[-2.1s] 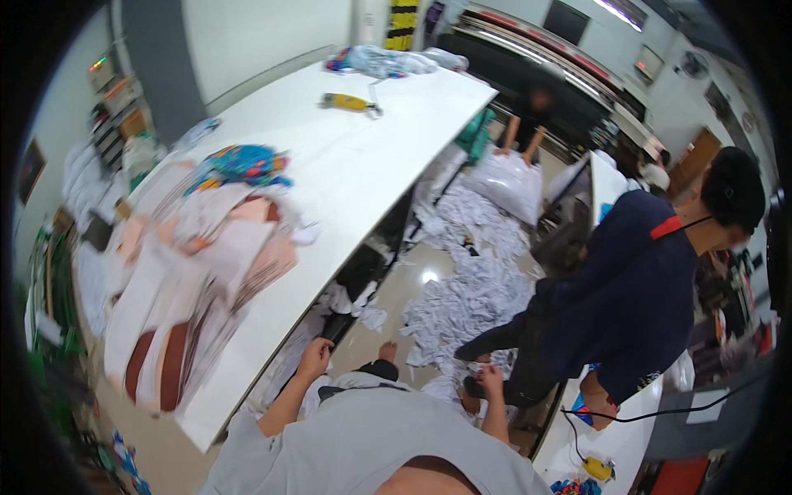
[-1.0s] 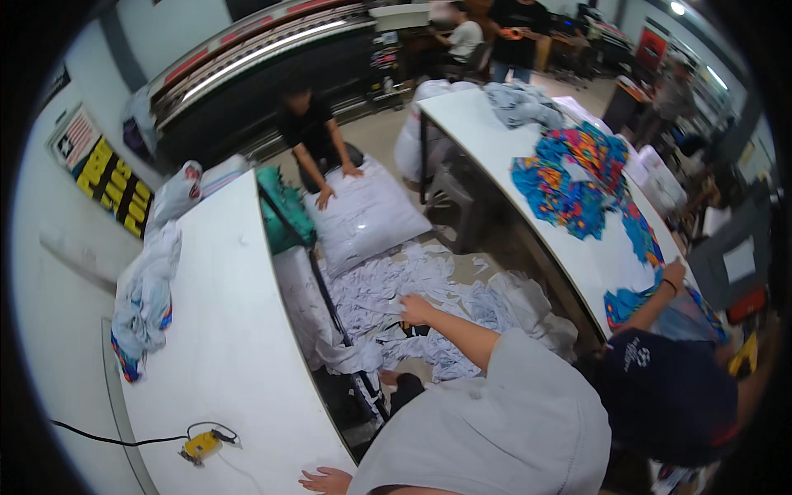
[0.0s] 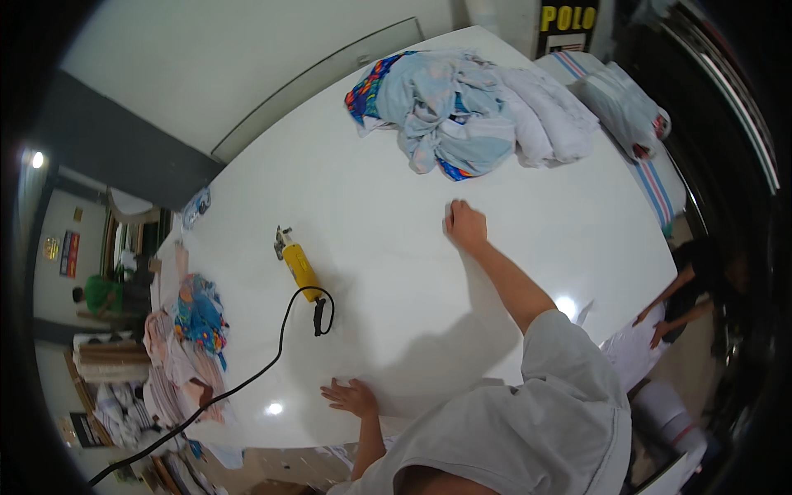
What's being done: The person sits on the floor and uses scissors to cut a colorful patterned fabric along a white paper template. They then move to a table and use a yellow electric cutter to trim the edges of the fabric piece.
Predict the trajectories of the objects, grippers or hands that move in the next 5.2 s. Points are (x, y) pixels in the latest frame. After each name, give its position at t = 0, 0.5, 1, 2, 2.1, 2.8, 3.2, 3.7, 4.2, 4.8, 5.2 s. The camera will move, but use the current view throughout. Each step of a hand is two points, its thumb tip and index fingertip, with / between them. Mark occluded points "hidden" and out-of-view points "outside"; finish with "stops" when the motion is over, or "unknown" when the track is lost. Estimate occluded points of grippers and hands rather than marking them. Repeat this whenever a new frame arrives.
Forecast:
blue floral printed fabric sheet: (427, 114) (397, 134) (452, 235) (497, 335) (510, 351) (459, 361) (486, 445) (434, 398) (449, 341) (399, 350) (318, 369)
left hand: (351, 380)/(332, 379) (349, 385)/(330, 384) (347, 371)/(328, 371) (458, 317)/(458, 285) (473, 363)/(480, 331) (423, 332)/(441, 327) outside/(456, 472) (293, 390)/(280, 366) (330, 368)/(325, 356) (367, 392)/(364, 382) (260, 388)/(253, 382)
right hand: (450, 217)/(454, 210) (389, 206)/(403, 210) (479, 334)/(484, 340) (498, 396)/(494, 392) (534, 328)/(514, 325) (435, 438)/(422, 430) (552, 343)/(492, 337) (462, 356)/(460, 324) (498, 305)/(487, 312) (443, 352)/(445, 352) (400, 379)/(401, 367)

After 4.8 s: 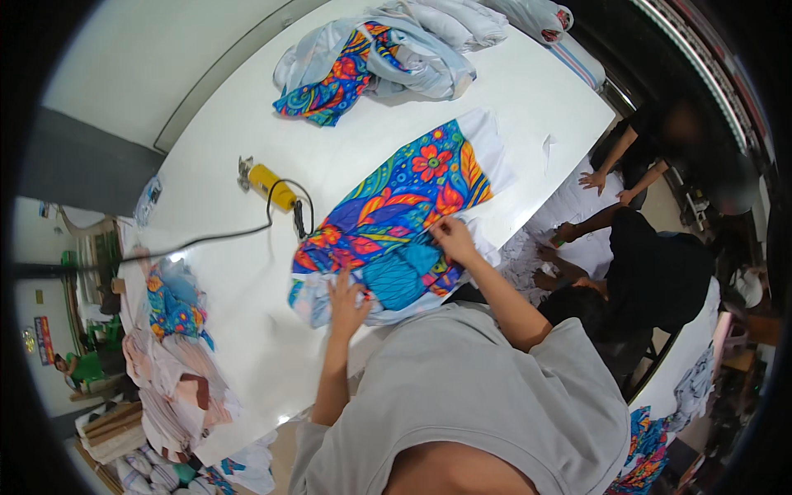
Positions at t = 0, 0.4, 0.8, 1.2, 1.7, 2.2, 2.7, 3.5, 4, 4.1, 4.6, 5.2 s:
blue floral printed fabric sheet: (390, 223) (320, 277) (304, 285) (295, 295) (302, 287) (303, 290) (268, 373) (252, 391) (301, 341) (298, 330) (306, 306) (269, 405)
left hand: (368, 303)/(362, 292) (255, 363)/(246, 360) (323, 312)/(303, 304) (290, 347)/(277, 340) (308, 309)/(293, 300) (270, 314)/(271, 310) (132, 380)/(131, 375) (296, 358)/(278, 349) (294, 345)/(284, 343) (278, 347)/(269, 348) (193, 361)/(182, 360) (195, 421)/(194, 418)
right hand: (431, 228)/(433, 230) (399, 268)/(396, 253) (404, 256)/(400, 251) (420, 225)/(423, 224) (413, 255)/(413, 243) (423, 249)/(422, 245) (372, 223)/(379, 223) (318, 280)/(317, 277) (334, 255)/(334, 252) (345, 240)/(343, 234) (462, 196)/(457, 190) (444, 287)/(445, 281)

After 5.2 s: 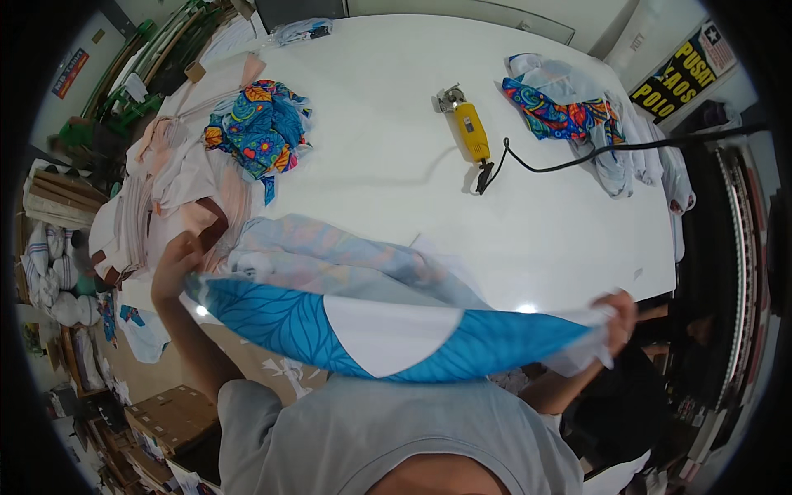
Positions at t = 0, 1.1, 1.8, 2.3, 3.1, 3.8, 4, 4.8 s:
blue floral printed fabric sheet: (377, 316) (298, 230) (370, 153) (361, 189) (358, 197) (374, 143) (377, 124) (375, 141)
right hand: (598, 309)/(599, 306) (762, 276)/(768, 265) (433, 199)/(443, 173) (431, 300)/(427, 271) (377, 181)/(385, 154) (380, 74)/(390, 61) (386, 83)/(396, 68) (432, 245)/(449, 217)

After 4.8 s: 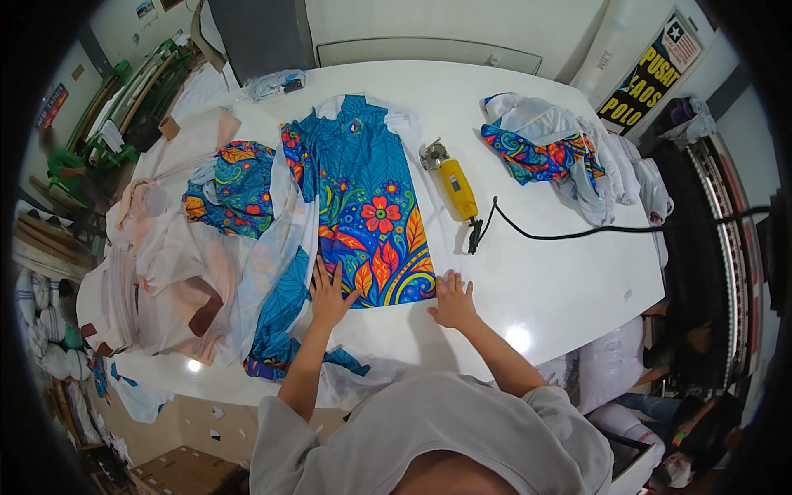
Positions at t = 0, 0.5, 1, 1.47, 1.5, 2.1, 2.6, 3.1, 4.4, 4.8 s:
yellow electric fabric cutter: (458, 188) (458, 182) (455, 179) (475, 179) (475, 179) (475, 179) (475, 179) (475, 179) (475, 179) (469, 175)
blue floral printed fabric sheet: (359, 210) (362, 221) (356, 230) (357, 234) (358, 234) (377, 229) (383, 229) (375, 225) (359, 221) (359, 223)
left hand: (360, 290)/(338, 262) (357, 314)/(330, 285) (394, 337)/(373, 309) (395, 278)/(387, 257) (397, 264)/(390, 245) (430, 143)/(417, 125) (425, 132)/(412, 117) (414, 132)/(403, 119) (371, 261)/(357, 243) (438, 285)/(410, 267)
right hand: (426, 309)/(440, 279) (441, 200)/(455, 184) (446, 191)/(465, 184) (442, 201)/(447, 186) (434, 208)/(438, 192) (433, 231)/(441, 210) (430, 234)/(436, 215) (431, 238)/(434, 217) (421, 232)/(427, 212) (459, 178)/(477, 168)

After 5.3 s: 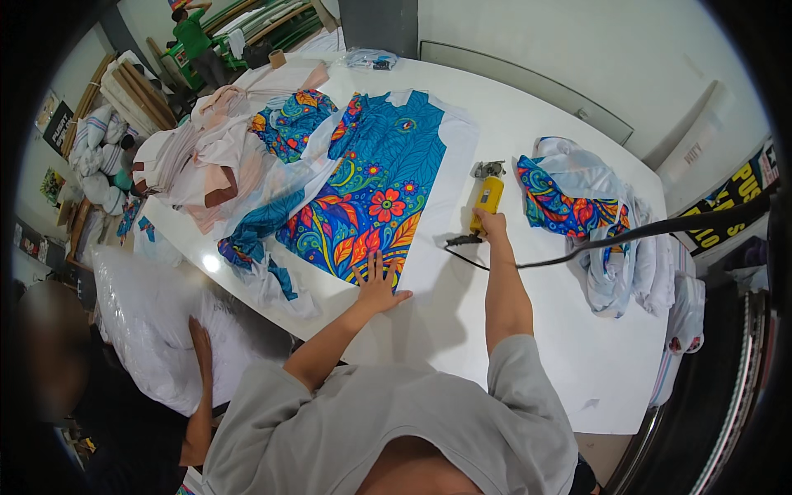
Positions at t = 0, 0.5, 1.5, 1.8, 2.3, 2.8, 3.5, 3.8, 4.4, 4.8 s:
yellow electric fabric cutter: (488, 204) (493, 269) (397, 379) (393, 372) (392, 359) (391, 356) (397, 339) (402, 321) (423, 270) (440, 229)
blue floral printed fabric sheet: (371, 192) (371, 192) (368, 216) (367, 223) (370, 214) stops
left hand: (412, 294)/(393, 260) (355, 270)/(337, 247) (376, 302)/(376, 297) (376, 301)/(376, 297) (384, 296)/(386, 271) (385, 301)/(387, 272) (384, 303)/(387, 274) stops
right hand: (473, 207)/(481, 216) (486, 274)/(482, 274) (377, 399)/(400, 381) (373, 388)/(403, 371) (369, 374)/(412, 356) (372, 370)/(411, 353) (374, 354)/(417, 337) (381, 336)/(422, 317) (405, 288)/(442, 268) (426, 244)/(455, 226)

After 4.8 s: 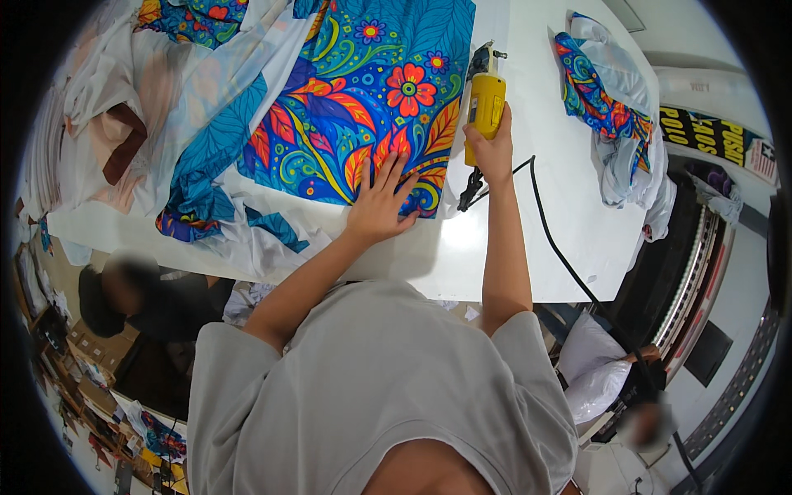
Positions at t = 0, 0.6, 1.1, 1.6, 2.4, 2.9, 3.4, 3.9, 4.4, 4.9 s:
yellow electric fabric cutter: (485, 108) (493, 58) (498, 15) (534, 16) (525, 234) (518, 246) (456, 268) (451, 255) (449, 262) (448, 269)
white fabric offcut strip: hidden (495, 69) (495, 69) (495, 69) (507, 127) hidden hidden hidden hidden hidden
left hand: (415, 213)/(415, 175) (415, 214)/(414, 178) (414, 216)/(412, 180) (413, 218)/(411, 183) (467, 199)/(467, 187) (436, 232)/(437, 220) (422, 205)/(420, 200) (421, 207)/(423, 202) stops
right hand: (467, 127)/(500, 103) (477, 74)/(503, 55) (483, 21)/(508, 13) (517, 18)/(528, 21) (510, 251)/(530, 235) (501, 263)/(521, 245) (441, 293)/(471, 261) (435, 280)/(468, 249) (434, 287)/(463, 258) (433, 292)/(463, 264)

